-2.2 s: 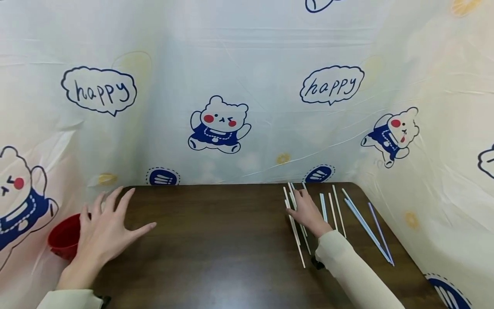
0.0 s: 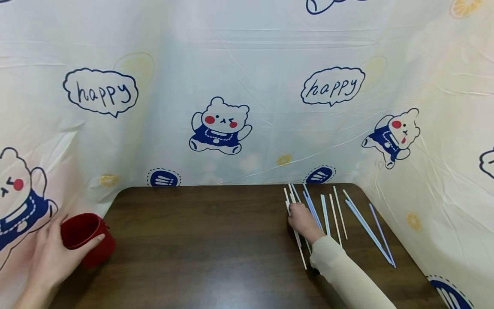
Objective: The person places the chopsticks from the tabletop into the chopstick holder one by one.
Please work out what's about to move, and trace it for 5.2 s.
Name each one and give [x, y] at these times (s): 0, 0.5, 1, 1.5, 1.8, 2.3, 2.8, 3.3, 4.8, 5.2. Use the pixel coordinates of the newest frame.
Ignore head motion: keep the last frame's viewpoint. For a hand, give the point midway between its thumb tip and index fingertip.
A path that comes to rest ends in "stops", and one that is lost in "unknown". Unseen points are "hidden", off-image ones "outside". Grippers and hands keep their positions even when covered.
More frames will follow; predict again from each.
red bucket-shaped chopstick holder: [87, 239] [89, 239] [91, 238] [94, 236] [102, 232] [125, 229] [150, 226] [166, 224] [203, 223] [209, 223]
pale pink chopstick: [296, 234] [297, 235] [296, 235] [295, 237] [293, 237] [288, 234] [288, 227] [287, 220] [275, 200] [273, 197]
left hand: [72, 222] [72, 220] [73, 219] [79, 221] [89, 220] [116, 218] [141, 216] [159, 213] [197, 215] [205, 216]
right hand: [285, 218] [285, 217] [284, 216] [286, 218] [284, 220] [280, 214] [281, 204] [280, 197] [271, 179] [270, 177]

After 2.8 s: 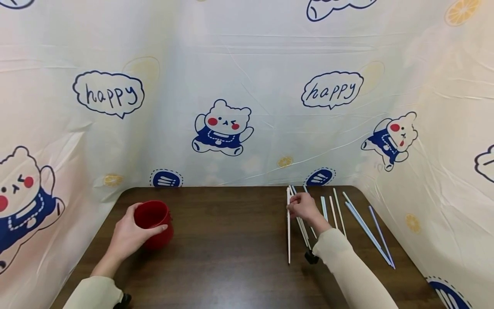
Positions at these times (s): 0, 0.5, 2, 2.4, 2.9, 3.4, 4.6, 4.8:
red bucket-shaped chopstick holder: [154, 224] [170, 223] [206, 222] [212, 222] [220, 223] [227, 224] [233, 225] [235, 225]
pale pink chopstick: [289, 225] [287, 218] [276, 199] [274, 195] [271, 191] [266, 185] [255, 184] [254, 186]
left hand: [145, 215] [162, 212] [200, 214] [207, 215] [215, 216] [221, 218] [229, 219] [230, 219]
right hand: [282, 205] [281, 198] [272, 180] [271, 177] [269, 172] [265, 167] [254, 165] [252, 167]

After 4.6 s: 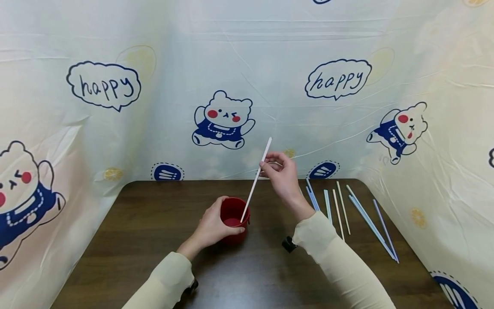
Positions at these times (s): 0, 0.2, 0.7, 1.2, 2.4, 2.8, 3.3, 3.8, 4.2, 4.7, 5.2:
pale pink chopstick: [256, 179] [255, 181] [255, 186] [255, 191] [248, 196] stops
right hand: [255, 160] [254, 161] [252, 170] [249, 180] [242, 190] [242, 190] [240, 191] [240, 192] [251, 186] [268, 187] [286, 194]

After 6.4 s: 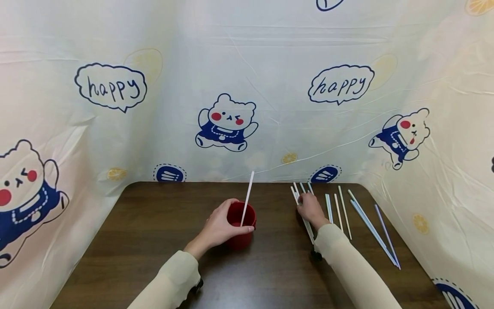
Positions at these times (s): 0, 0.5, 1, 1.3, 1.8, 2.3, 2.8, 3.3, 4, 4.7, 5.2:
pale pink chopstick: [302, 215] [300, 215] [296, 214] [294, 215] [292, 217] [290, 218] [288, 213] [287, 202] [285, 189] [280, 178] [274, 178]
right hand: [293, 206] [289, 206] [285, 207] [284, 207] [286, 208] [283, 209] [282, 203] [282, 191] [281, 177] [277, 166] [272, 167]

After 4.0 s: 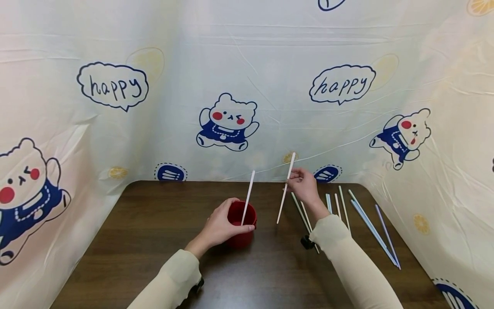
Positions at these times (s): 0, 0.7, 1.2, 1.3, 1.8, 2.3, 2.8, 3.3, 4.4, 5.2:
pale pink chopstick: [286, 188] [282, 178] [277, 178] [276, 178] [270, 180] [266, 182] [265, 180] [263, 182] [256, 191] [252, 197]
right hand: [282, 176] [278, 166] [273, 166] [272, 167] [265, 168] [262, 169] [261, 167] [259, 171] [249, 187] [244, 197]

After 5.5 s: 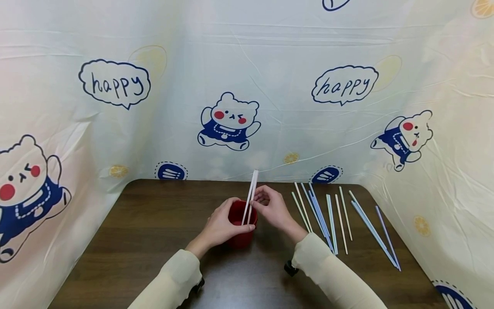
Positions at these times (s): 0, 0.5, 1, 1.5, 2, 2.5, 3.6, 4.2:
right hand: [244, 199] [246, 198] [258, 190] [273, 187] [285, 194] [291, 202] [291, 208] [287, 211]

